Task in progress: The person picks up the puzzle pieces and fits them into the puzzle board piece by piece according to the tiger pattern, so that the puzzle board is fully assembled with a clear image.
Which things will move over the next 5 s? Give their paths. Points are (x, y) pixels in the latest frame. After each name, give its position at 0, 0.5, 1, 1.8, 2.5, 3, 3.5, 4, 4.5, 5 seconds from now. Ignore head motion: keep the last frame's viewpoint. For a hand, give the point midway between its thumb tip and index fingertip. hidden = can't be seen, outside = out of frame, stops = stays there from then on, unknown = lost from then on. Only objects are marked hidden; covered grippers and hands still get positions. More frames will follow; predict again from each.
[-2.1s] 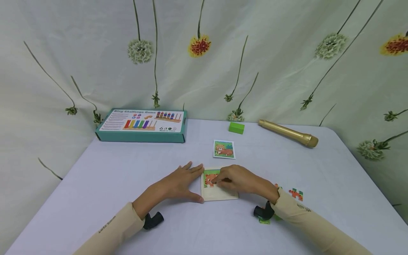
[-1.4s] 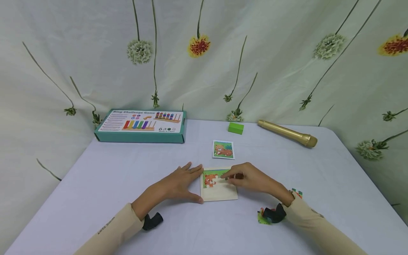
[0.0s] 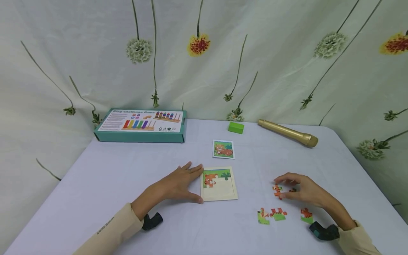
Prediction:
orange tiger-face puzzle piece: (278, 190) (278, 190) (278, 190) (276, 188) (262, 180) (240, 178) (229, 178) (219, 181) stops
right hand: (268, 188) (267, 191) (267, 192) (269, 185) (255, 175) (233, 173) (221, 173) (211, 176) stops

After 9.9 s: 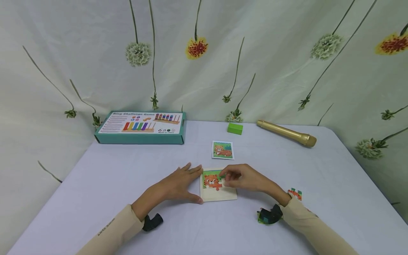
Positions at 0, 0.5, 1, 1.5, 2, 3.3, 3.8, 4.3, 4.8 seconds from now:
orange and teal puzzle piece: (295, 194) (295, 194) (295, 194) (295, 193) (295, 192) (291, 187) (280, 183) (262, 178) (244, 179)
right hand: (215, 180) (243, 176) (273, 179) (285, 190) (285, 191) (282, 186) (273, 182) (257, 177) (238, 177)

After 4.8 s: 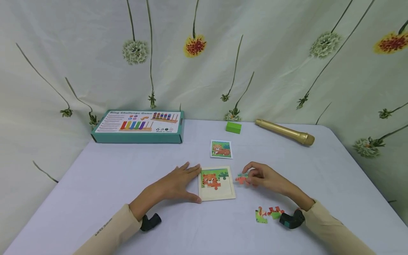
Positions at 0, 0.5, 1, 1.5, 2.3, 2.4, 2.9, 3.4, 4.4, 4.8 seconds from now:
orange and teal puzzle piece: (243, 178) (231, 179) (225, 180) stops
right hand: (237, 177) (226, 177) (221, 176) stops

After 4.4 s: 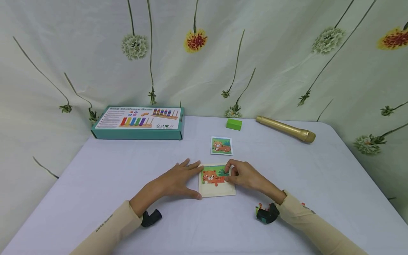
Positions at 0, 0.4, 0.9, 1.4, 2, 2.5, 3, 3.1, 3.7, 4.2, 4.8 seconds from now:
green corner puzzle piece with tiger paw: (258, 210) (258, 210) (258, 210) (258, 210) (261, 211) (260, 210) (258, 205) (257, 204) (255, 200) (252, 190) (234, 187)
right hand: (217, 177) (218, 175) (236, 177) (249, 202) (252, 210) (251, 210) (250, 204) (249, 203) (246, 197) (244, 187) (227, 184)

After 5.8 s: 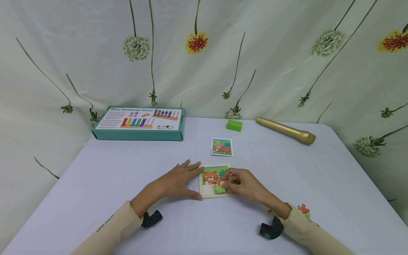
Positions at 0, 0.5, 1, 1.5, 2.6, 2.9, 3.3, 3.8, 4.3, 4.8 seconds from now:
green corner puzzle piece with tiger paw: (220, 186) (217, 186) (212, 184) (209, 185) stops
right hand: (214, 184) (211, 183) (206, 183) (204, 185) stops

